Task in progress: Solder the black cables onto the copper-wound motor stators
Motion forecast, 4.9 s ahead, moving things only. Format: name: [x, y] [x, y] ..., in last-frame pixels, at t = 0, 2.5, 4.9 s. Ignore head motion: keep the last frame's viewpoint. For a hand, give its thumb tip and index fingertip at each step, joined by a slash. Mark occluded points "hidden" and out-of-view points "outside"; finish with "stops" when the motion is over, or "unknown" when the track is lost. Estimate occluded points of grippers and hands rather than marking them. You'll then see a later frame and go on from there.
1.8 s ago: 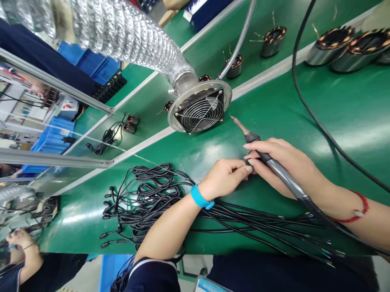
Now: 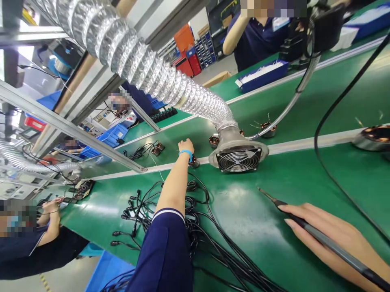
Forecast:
soldering iron: [314, 232] [311, 215] outside
copper-wound stator: [267, 130] [215, 141] hidden
left hand: [198, 145]/[194, 142] [213, 146]/[220, 142] [234, 217]/[226, 220]
right hand: [288, 220]/[279, 210] [296, 217]/[287, 203] [348, 194]/[347, 188]

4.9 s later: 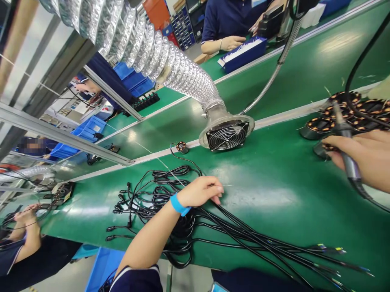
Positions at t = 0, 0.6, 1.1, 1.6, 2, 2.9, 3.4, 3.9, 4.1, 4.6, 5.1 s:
soldering iron: [347, 150] [271, 185] [275, 184] [278, 182] [282, 184] [301, 177] [292, 180] [287, 185] [289, 183] [312, 207] hidden
copper-wound stator: [324, 150] [259, 183] [261, 182] [264, 179] [265, 178] [261, 173] stops
black cable: [229, 214] [224, 212] [224, 206] [225, 208] [235, 216] [254, 184] [249, 191] [245, 198] [249, 183] [235, 173] [236, 172]
thin silver solder wire: [149, 152] [154, 153] [155, 143] [156, 146] [157, 153] [155, 148] [156, 152] [157, 152] [157, 152] [163, 151] [166, 152]
left hand: [226, 189]/[219, 193] [252, 192]/[245, 191] [254, 179]/[241, 183] [251, 184]/[248, 185] [261, 205]/[258, 206] [264, 190]/[244, 187] [260, 177]/[252, 192] [270, 189]/[256, 200] [267, 180]/[247, 184] [249, 170]/[244, 174] [248, 170]/[245, 175]
right hand: [317, 152]/[314, 149] [269, 187]/[251, 173] [260, 188]/[253, 175] [262, 184]/[256, 171] [263, 182]/[255, 168] [269, 177]/[269, 158] [260, 179]/[262, 161] [259, 183]/[260, 168] [265, 180]/[262, 164] [304, 213]/[303, 198] unknown

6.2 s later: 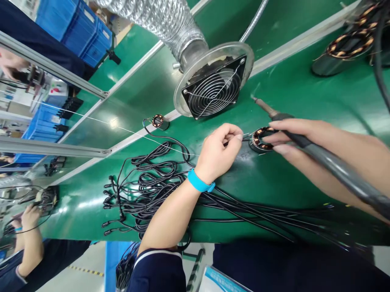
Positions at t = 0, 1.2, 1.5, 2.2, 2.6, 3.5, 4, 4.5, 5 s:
soldering iron: [314, 151] [276, 140] [279, 142] [334, 169] [331, 170] [322, 149] [292, 147] [286, 146] [290, 153]
black cable: [229, 141] [229, 146] [228, 144] [231, 146] [231, 145] [231, 144] [231, 145] [240, 147] [230, 146]
thin silver solder wire: [131, 132] [133, 128] [133, 139] [135, 140] [140, 141] [138, 139] [134, 137] [141, 126] [135, 134]
left hand: [240, 137]/[239, 141] [240, 144]/[239, 148] [240, 143]/[237, 147] [242, 143]/[239, 147] [242, 142]/[240, 146] [242, 140]/[240, 144] [244, 143]/[242, 146] [248, 145]/[252, 147] [240, 145]/[242, 148]
right hand: [275, 145]/[265, 127] [256, 136]/[246, 116] [256, 136]/[247, 119] [303, 168]/[303, 164] [312, 180]/[306, 160] [280, 144]/[265, 122] [263, 141]/[255, 122] [258, 141]/[248, 122] [267, 147]/[251, 134]

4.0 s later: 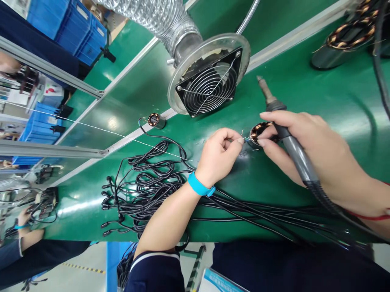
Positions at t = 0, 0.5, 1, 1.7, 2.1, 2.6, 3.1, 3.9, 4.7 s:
soldering iron: [290, 144] [284, 143] [289, 150] [335, 173] [333, 186] [331, 176] [306, 147] [289, 148] [285, 151]
copper-wound stator: [262, 135] [263, 134] [261, 137] [266, 136] [266, 136] [266, 136] [265, 135] [262, 145] [261, 145]
black cable: [228, 143] [237, 145] [227, 144] [230, 146] [230, 145] [231, 145] [230, 145] [235, 147] [238, 147]
thin silver solder wire: [128, 137] [134, 125] [129, 134] [132, 134] [138, 135] [138, 135] [131, 134] [121, 150] [120, 143]
left hand: [241, 140]/[239, 143] [245, 143]/[249, 145] [237, 143]/[239, 146] [241, 144]/[242, 147] [241, 143]/[242, 147] [242, 143]/[243, 146] [241, 143]/[243, 146] [253, 142]/[236, 147] [254, 136]/[244, 151]
right hand: [260, 138]/[251, 118] [255, 138]/[245, 119] [265, 144]/[248, 131] [297, 171]/[295, 159] [298, 183]/[294, 176] [300, 177]/[295, 162] [269, 140]/[252, 123] [259, 148]/[248, 125] [255, 146]/[245, 132]

